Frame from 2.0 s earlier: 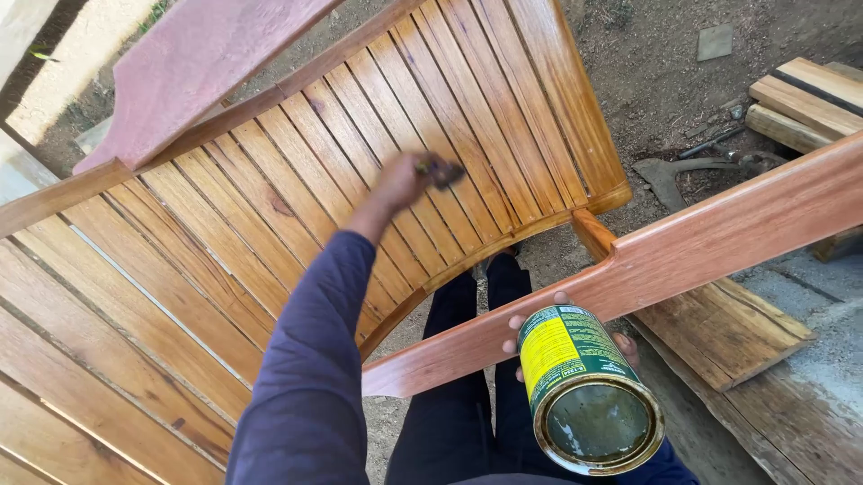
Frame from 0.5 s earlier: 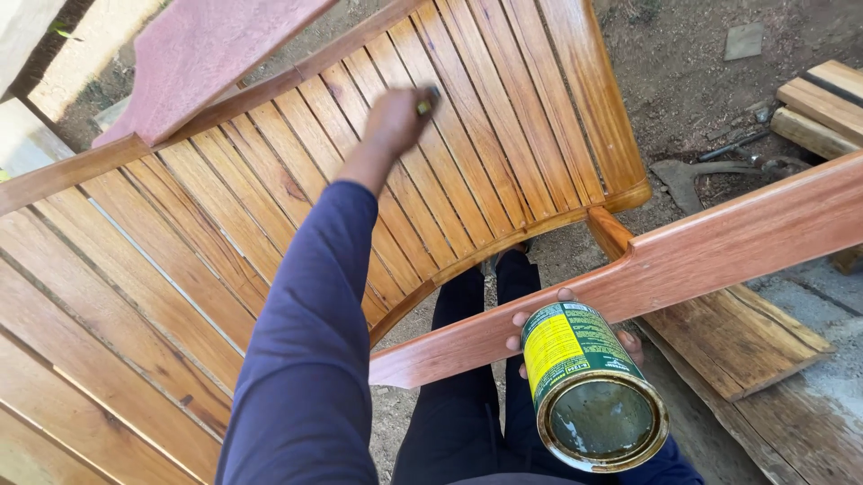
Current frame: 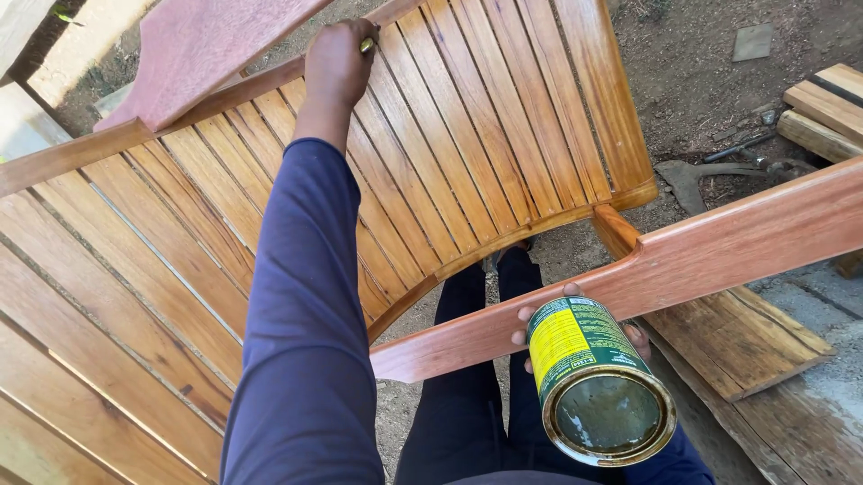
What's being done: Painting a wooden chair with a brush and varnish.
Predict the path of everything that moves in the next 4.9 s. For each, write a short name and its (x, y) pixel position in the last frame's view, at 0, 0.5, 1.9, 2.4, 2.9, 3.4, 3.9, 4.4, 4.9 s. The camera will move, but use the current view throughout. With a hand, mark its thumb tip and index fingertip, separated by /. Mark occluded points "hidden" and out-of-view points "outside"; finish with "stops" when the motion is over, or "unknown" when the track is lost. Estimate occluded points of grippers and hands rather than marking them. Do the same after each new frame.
paintbrush with blue and yellow handle: (367, 42) (438, 224) (448, 191) (437, 194) (456, 213) (460, 238) (461, 220) (444, 219) (464, 215)
green and yellow varnish can: hidden hidden (600, 379) (645, 367) (672, 357) (669, 344) (665, 340) (664, 351) (664, 356)
left hand: (380, 55)/(382, 46) (441, 218)/(446, 208) (443, 196)/(447, 189) (440, 196)/(443, 186) (455, 213)/(460, 205) (459, 236)/(462, 229) (471, 231)/(471, 226) (453, 226)/(452, 220) (460, 223)/(463, 217)

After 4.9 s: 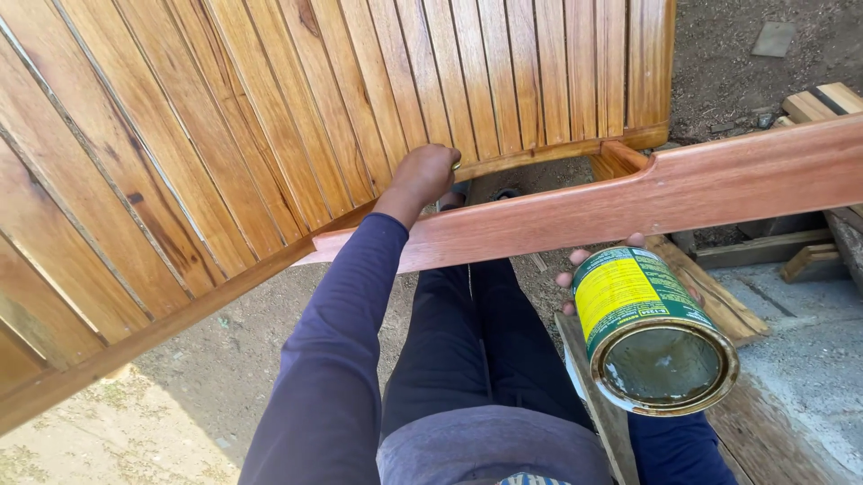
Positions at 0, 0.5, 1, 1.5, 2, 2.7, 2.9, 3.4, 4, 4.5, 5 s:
paintbrush with blue and yellow handle: (456, 162) (461, 183) (461, 205) (492, 194) (408, 177) (300, 320) (351, 325) (447, 304) (488, 260) (458, 120) (466, 122)
green and yellow varnish can: (653, 330) (641, 337) (647, 349) (635, 351) (646, 327) (643, 295) (654, 302) (715, 277) (777, 174) (824, 109) (858, 78)
left hand: (451, 169)/(454, 164) (464, 191)/(464, 181) (467, 206)/(467, 194) (493, 199)/(491, 191) (411, 189)/(407, 183) (279, 342)/(279, 329) (330, 342)/(330, 331) (431, 318)/(434, 309) (486, 268)/(483, 257) (493, 112)/(485, 106) (499, 106)/(478, 112)
right hand: (689, 285)/(627, 234) (688, 297)/(628, 243) (695, 307)/(642, 254) (684, 318)/(636, 257) (704, 296)/(648, 240) (711, 242)/(620, 201) (715, 249)/(615, 205) (774, 227)/(683, 190) (846, 78)/(713, 66) outside/(723, 25) outside

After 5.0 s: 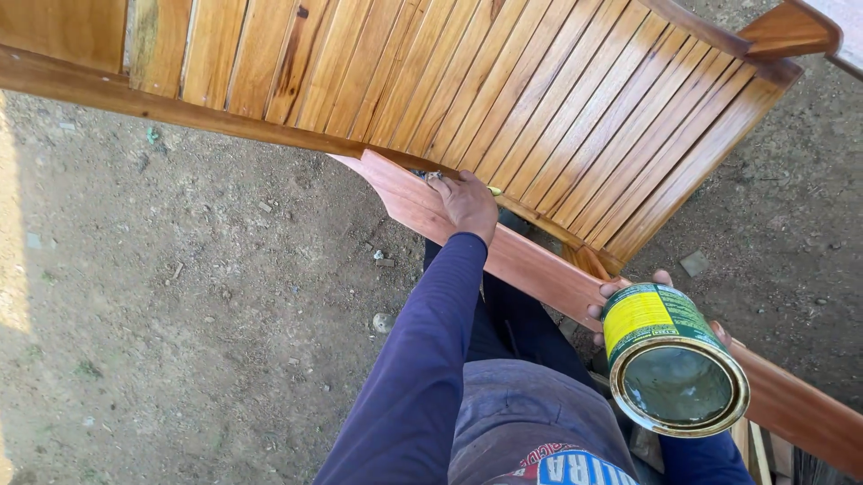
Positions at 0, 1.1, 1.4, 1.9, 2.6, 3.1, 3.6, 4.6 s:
paintbrush with blue and yellow handle: (445, 179) (460, 179) (458, 171) (472, 163) (493, 190) (445, 246) (380, 175) (394, 176)
green and yellow varnish can: (673, 358) (661, 355) (667, 356) (666, 356) (654, 360) (645, 383) (622, 411) (597, 454)
left hand: (476, 190)/(459, 179) (490, 190)/(481, 180) (487, 186)/(477, 177) (494, 184)/(486, 169) (505, 214)/(498, 198) (446, 264)/(449, 243) (383, 186)/(389, 173) (396, 186)/(402, 177)
right hand: (720, 334)/(660, 275) (714, 334)/(649, 269) (714, 340)/(648, 270) (715, 331)/(648, 269) (706, 334)/(640, 271) (710, 364)/(648, 295) (657, 304)/(573, 307) (645, 378)/(567, 363)

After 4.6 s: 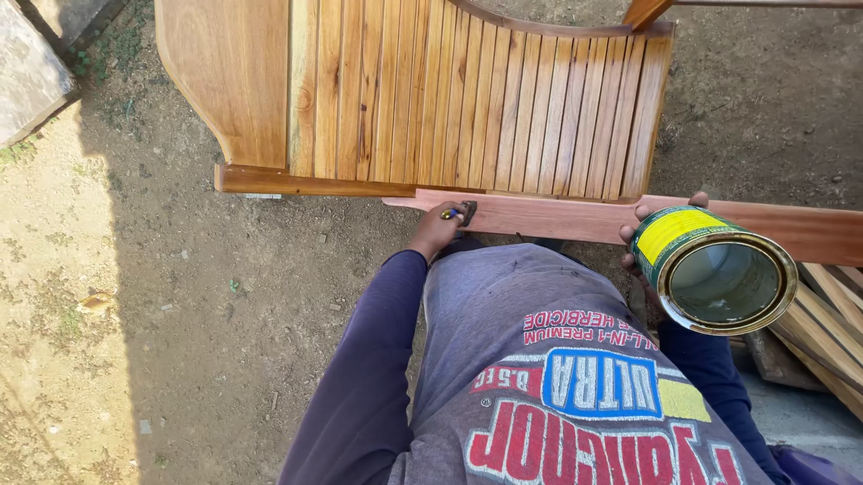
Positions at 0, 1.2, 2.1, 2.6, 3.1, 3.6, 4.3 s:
paintbrush with blue and yellow handle: (458, 212) (447, 216) (397, 215) (391, 209) (423, 214) (432, 217) (408, 212)
green and yellow varnish can: (711, 269) (703, 256) (664, 238) (661, 237) stops
left hand: (462, 217)/(463, 211) (453, 221)/(454, 214) (403, 227)/(402, 215) (405, 224)/(399, 211) (435, 234)/(434, 220) (438, 228)/(437, 217) (415, 223)/(411, 212)
right hand: (709, 207)/(654, 211) (695, 206)/(649, 198) (666, 204)/(639, 177) (661, 199)/(631, 176) (659, 205)/(631, 175) (660, 190)/(630, 168) (636, 163)/(579, 197)

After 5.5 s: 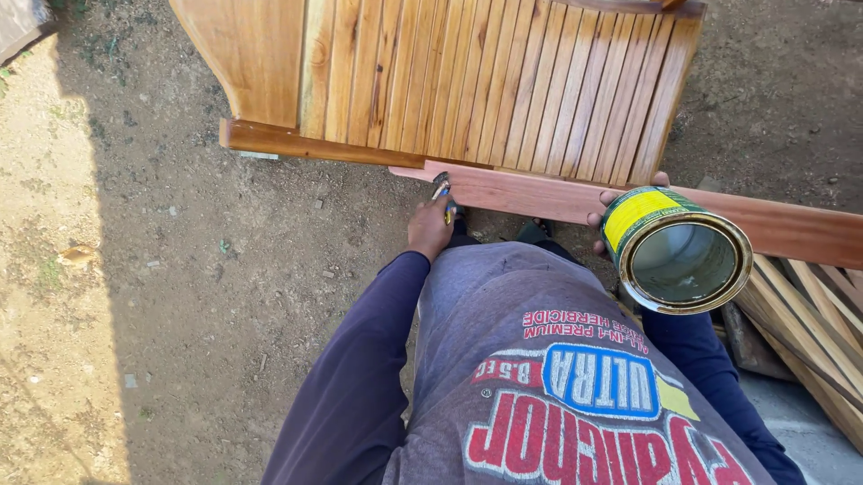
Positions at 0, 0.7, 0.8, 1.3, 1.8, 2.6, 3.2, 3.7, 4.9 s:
paintbrush with blue and yellow handle: (444, 194) (371, 191) (383, 188) (437, 203) (380, 174) (455, 213) (403, 180) (461, 218) (477, 216)
green and yellow varnish can: (676, 251) (696, 238) (687, 228) (676, 217) (657, 261) (642, 294) (629, 302) (619, 312) (619, 323)
left hand: (454, 212)/(450, 199) (379, 190)/(368, 185) (387, 190)/(375, 184) (441, 206)/(439, 190) (391, 174)/(381, 165) (457, 209)/(457, 199) (408, 182)/(401, 173) (465, 219)/(465, 207) (480, 217)/(478, 210)
right hand: (680, 190)/(636, 178) (675, 175)/(618, 194) (690, 168)/(627, 172) (632, 162)/(587, 198) (632, 218)/(604, 198) (624, 260)/(604, 234) (625, 274)/(602, 245) (624, 280)/(601, 245) (660, 292)/(612, 257)

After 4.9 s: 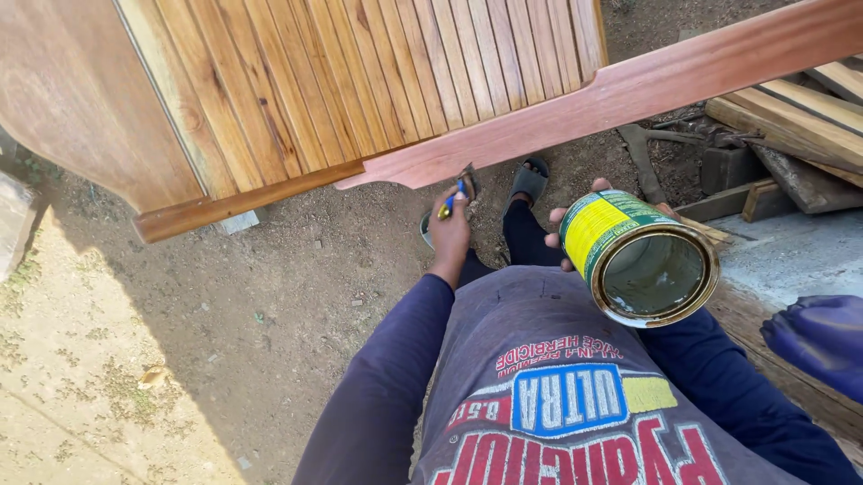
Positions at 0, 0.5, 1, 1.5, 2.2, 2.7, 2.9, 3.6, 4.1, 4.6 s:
paintbrush with blue and yellow handle: (456, 194) (441, 184) (404, 185) (449, 171) (417, 177) (423, 182) (449, 191) (416, 190) (523, 175) (597, 124)
green and yellow varnish can: (638, 257) (665, 229) (670, 220) (700, 220) (710, 193) (713, 201) (709, 209) (743, 218) (685, 210) (776, 240)
left hand: (458, 194)/(455, 187) (442, 189)/(439, 179) (412, 185)/(402, 178) (450, 172)/(446, 164) (419, 176)/(412, 170) (432, 180)/(426, 172) (456, 191)/(449, 184) (425, 193)/(424, 187) (538, 178)/(527, 170) (619, 132)/(603, 128)
right hand: (671, 203)/(600, 188) (698, 172)/(626, 163) (704, 166)/(634, 145) (692, 162)/(647, 152) (705, 141)/(676, 111) (733, 149)/(701, 110) (732, 146)/(682, 112) (783, 175)/(750, 127) (734, 163)/(697, 123) (832, 213)/(805, 168)

